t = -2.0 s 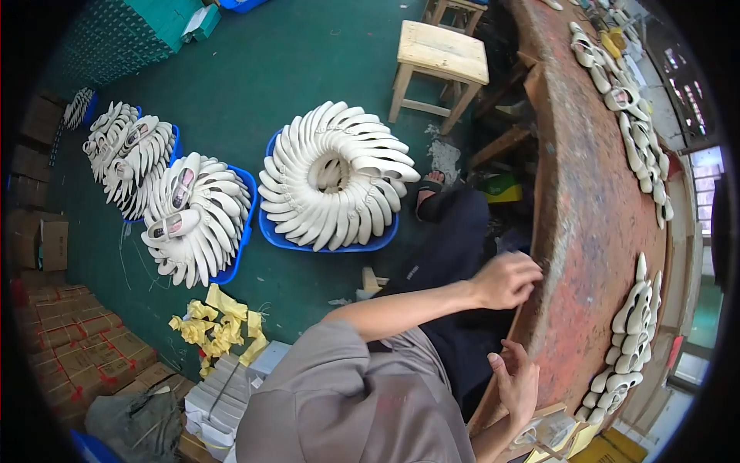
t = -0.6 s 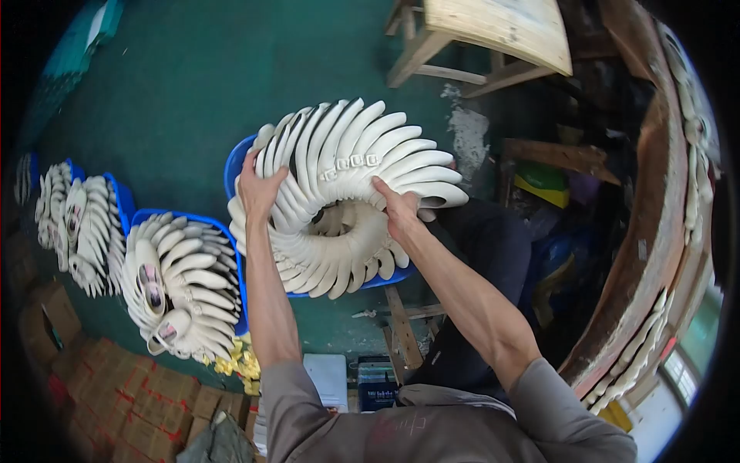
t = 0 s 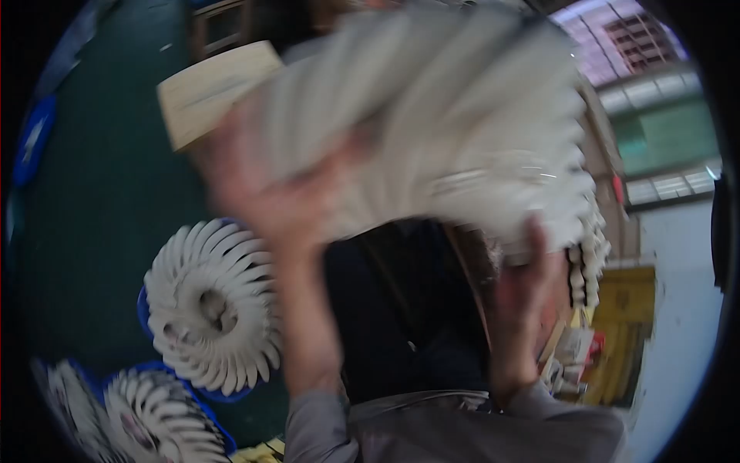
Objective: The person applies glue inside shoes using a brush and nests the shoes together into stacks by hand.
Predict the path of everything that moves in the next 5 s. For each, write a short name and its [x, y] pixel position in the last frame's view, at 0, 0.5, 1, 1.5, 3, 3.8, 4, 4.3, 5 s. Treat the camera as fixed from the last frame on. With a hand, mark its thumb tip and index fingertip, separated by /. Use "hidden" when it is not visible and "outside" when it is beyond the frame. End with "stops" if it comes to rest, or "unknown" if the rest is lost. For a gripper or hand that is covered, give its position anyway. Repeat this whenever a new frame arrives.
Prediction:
stack of nested white shoes: [428, 127] [521, 215] [478, 153] [478, 153] hidden hidden hidden hidden hidden
stack of nested white shoes: [225, 260] [225, 260] [225, 260] [228, 258] [520, 209] [550, 192] [557, 186] stops
white strap shoe: hidden hidden hidden hidden [537, 322] [560, 294] [567, 311] [561, 316] [544, 332]
white strap shoe: hidden hidden hidden hidden hidden hidden [573, 296] [557, 309] [546, 323]
white strap shoe: hidden hidden hidden hidden hidden hidden [571, 288] [522, 290] [543, 296]
left hand: [322, 147]/[256, 115] [472, 154]/[450, 127] [271, 320]/[295, 288] [272, 324]/[274, 307] [566, 184]/[566, 145] [564, 127]/[533, 90] [545, 131]/[529, 95] [535, 298]/[543, 269] [553, 311]/[558, 297]
right hand: [527, 225]/[527, 204] [517, 280]/[515, 277] [198, 309]/[197, 303] [214, 361]/[209, 351] [564, 280]/[556, 281] [580, 266]/[564, 269] [576, 304]/[559, 313] [568, 327]/[552, 332] [540, 350]/[546, 339]

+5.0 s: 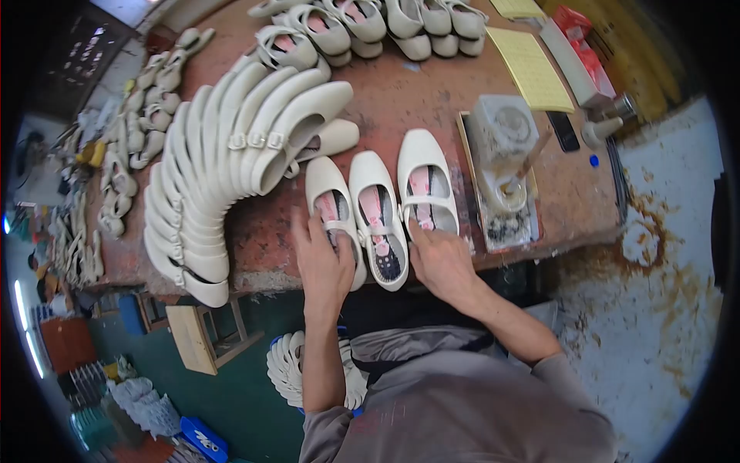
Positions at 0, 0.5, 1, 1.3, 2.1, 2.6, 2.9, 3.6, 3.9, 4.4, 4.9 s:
white strap shoe: [425, 191] [434, 194] [434, 197] [434, 197] [439, 196] stops
white strap shoe: [378, 220] [377, 214] [373, 200] [373, 191] [373, 191] [373, 191] [373, 191] [373, 191] [373, 191] [373, 191] [380, 204]
wooden-handled glue brush: [528, 160] [528, 160] [530, 179] [552, 205] [538, 230] [596, 207] [479, 237] [465, 228] [449, 205] [443, 224] [545, 203]
left hand: [339, 232]/[325, 212] [382, 226]/[381, 204] [402, 276]/[405, 239] [427, 258]/[420, 217] [421, 214]/[416, 207] [422, 219]/[419, 209] [418, 223]/[420, 210] [421, 224]/[428, 209] [424, 222]/[428, 207] [420, 221]/[422, 206] [384, 231]/[389, 206]
right hand: [417, 247]/[413, 221] [417, 251]/[418, 227] [520, 170]/[527, 173] [536, 197]/[538, 196] [534, 211]/[533, 211] [601, 210]/[597, 201] [484, 239]/[483, 224] [471, 233]/[461, 221] [470, 231]/[459, 206] [456, 244]/[450, 218] [536, 196]/[537, 198]

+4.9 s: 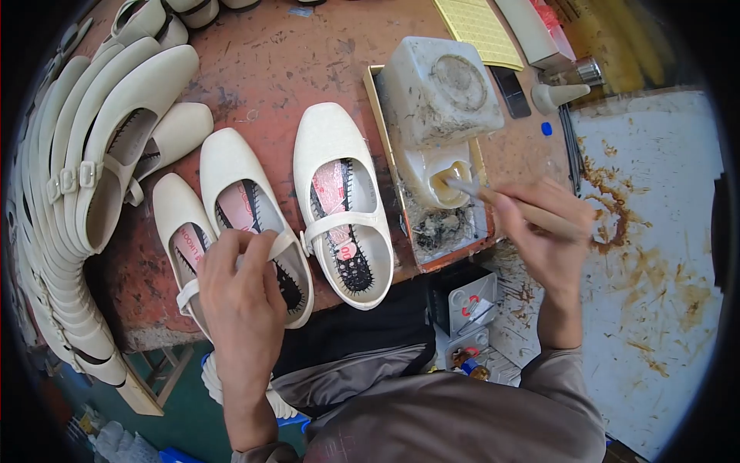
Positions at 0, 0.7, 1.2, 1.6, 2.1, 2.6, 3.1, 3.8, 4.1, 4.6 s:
white strap shoe: [252, 226] [258, 227] [254, 225] [255, 223] [256, 222] [252, 219] [275, 213] stops
white strap shoe: [185, 245] [185, 245] [185, 245] [185, 245] [185, 245] [185, 245] [227, 248] [229, 251] [220, 257] [216, 253]
wooden-handled glue brush: [511, 206] [530, 263] [284, 308] [294, 322] [268, 232] [261, 262] [523, 218] [506, 260] [479, 298] [255, 338]
left hand: [262, 270]/[261, 233] [238, 267]/[218, 254] [234, 274]/[223, 262] [241, 274]/[227, 259] [246, 269]/[231, 253] [231, 276]/[222, 260] [213, 296]/[206, 263] [214, 292]/[198, 286] stops
right hand: [502, 201]/[504, 205] [499, 235]/[504, 242] [294, 313]/[277, 294] [308, 327]/[277, 316] [297, 264]/[269, 239] [291, 292]/[257, 256] [515, 208]/[514, 202] [502, 236]/[502, 240] [484, 307]/[491, 295] [260, 345]/[233, 332]

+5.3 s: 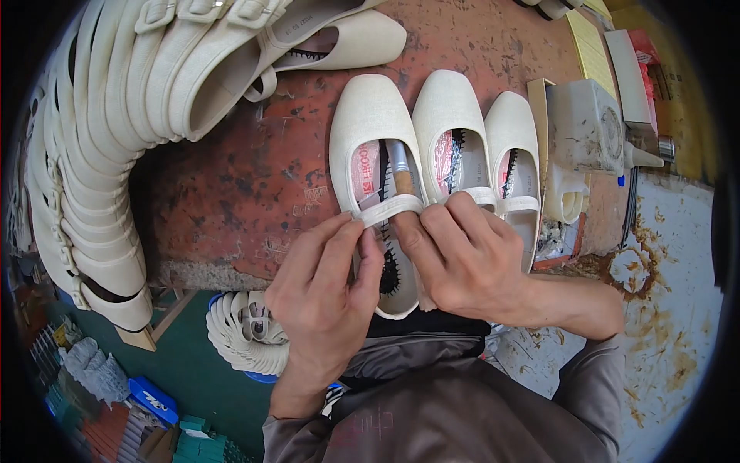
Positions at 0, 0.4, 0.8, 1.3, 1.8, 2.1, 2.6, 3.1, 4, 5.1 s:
white strap shoe: [512, 174] [512, 174] [512, 174] [519, 259] hidden hidden hidden hidden hidden hidden
white strap shoe: [453, 156] [453, 156] [453, 156] [435, 211] hidden hidden hidden hidden hidden hidden
white strap shoe: [377, 191] [378, 190] [387, 208] [342, 269] hidden hidden hidden hidden hidden hidden
white strap shoe: hidden hidden hidden outside outside outside [473, 182] [507, 218] [493, 186] [497, 197]
white strap shoe: hidden hidden hidden hidden hidden outside [398, 112] [400, 157] stops
white strap shoe: hidden hidden hidden hidden hidden hidden [281, 260] [318, 221] [366, 224] [366, 224]
wooden-handled glue brush: [407, 203] [400, 254] [528, 379] [669, 250] [669, 265] [659, 277] [639, 272] [546, 273] [625, 258] [628, 263]
left hand: [362, 236]/[356, 220] [346, 238]/[338, 224] [340, 281]/[338, 247] [489, 363]/[467, 359] unknown
right hand: [421, 253]/[409, 216] [431, 305]/[413, 253] [529, 383]/[544, 356] [678, 277]/[675, 251] [677, 284]/[676, 262] [666, 292]/[665, 273] [642, 295]/[657, 254] [488, 301]/[531, 288] [622, 250]/[624, 241] [615, 260]/[619, 264]

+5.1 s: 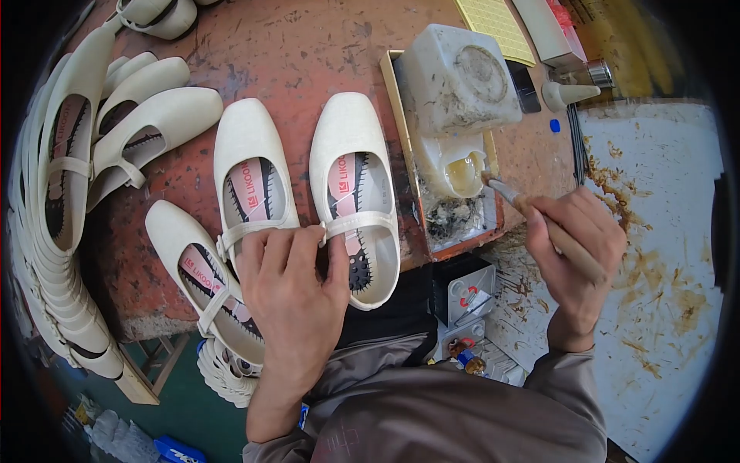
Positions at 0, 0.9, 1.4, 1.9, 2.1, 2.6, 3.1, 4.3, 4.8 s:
white strap shoe: [254, 185] [254, 185] [254, 185] [254, 185] [254, 185] [263, 207] [278, 211] [272, 206] [273, 208]
wooden-handled glue brush: [543, 228] [405, 301] [372, 214] [366, 240] [416, 315] [522, 222] [532, 252] [312, 286] [319, 313]
left hand: [333, 245]/[317, 235] [328, 247]/[326, 230] [334, 244]/[333, 228] [318, 240]/[318, 227] [271, 254]/[274, 220] [236, 237]/[230, 192] [249, 248]/[221, 221] [251, 257]/[241, 243] [251, 256]/[243, 244]
right hand: [523, 229]/[529, 232] [406, 310]/[395, 292] [392, 248]/[384, 221] [383, 279]/[369, 243] [420, 326]/[422, 297] [513, 205]/[514, 201] [513, 235]/[515, 232] [314, 272]/[287, 256] [331, 320]/[290, 285]

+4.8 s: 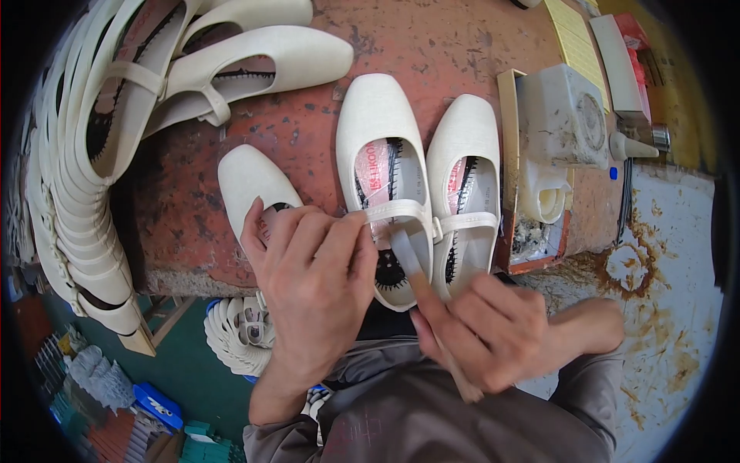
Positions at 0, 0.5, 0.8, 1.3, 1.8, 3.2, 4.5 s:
white strap shoe: [260, 203] [291, 244] [320, 217] [315, 218] [315, 221] [314, 217] hidden
wooden-handled glue brush: [430, 307] [592, 284] [584, 254] [596, 284] [456, 387] [361, 349] [636, 251]
left hand: [358, 234]/[359, 219] [293, 283]/[283, 256] [306, 261]/[302, 243] [291, 258]/[274, 240] [282, 266]/[265, 257] [292, 263]/[279, 251] unknown
right hand: [430, 315]/[416, 275] [595, 298]/[600, 275] [586, 243]/[587, 238] [597, 268]/[601, 265] [468, 403]/[484, 383] [378, 356]/[352, 326] [648, 275]/[645, 248]

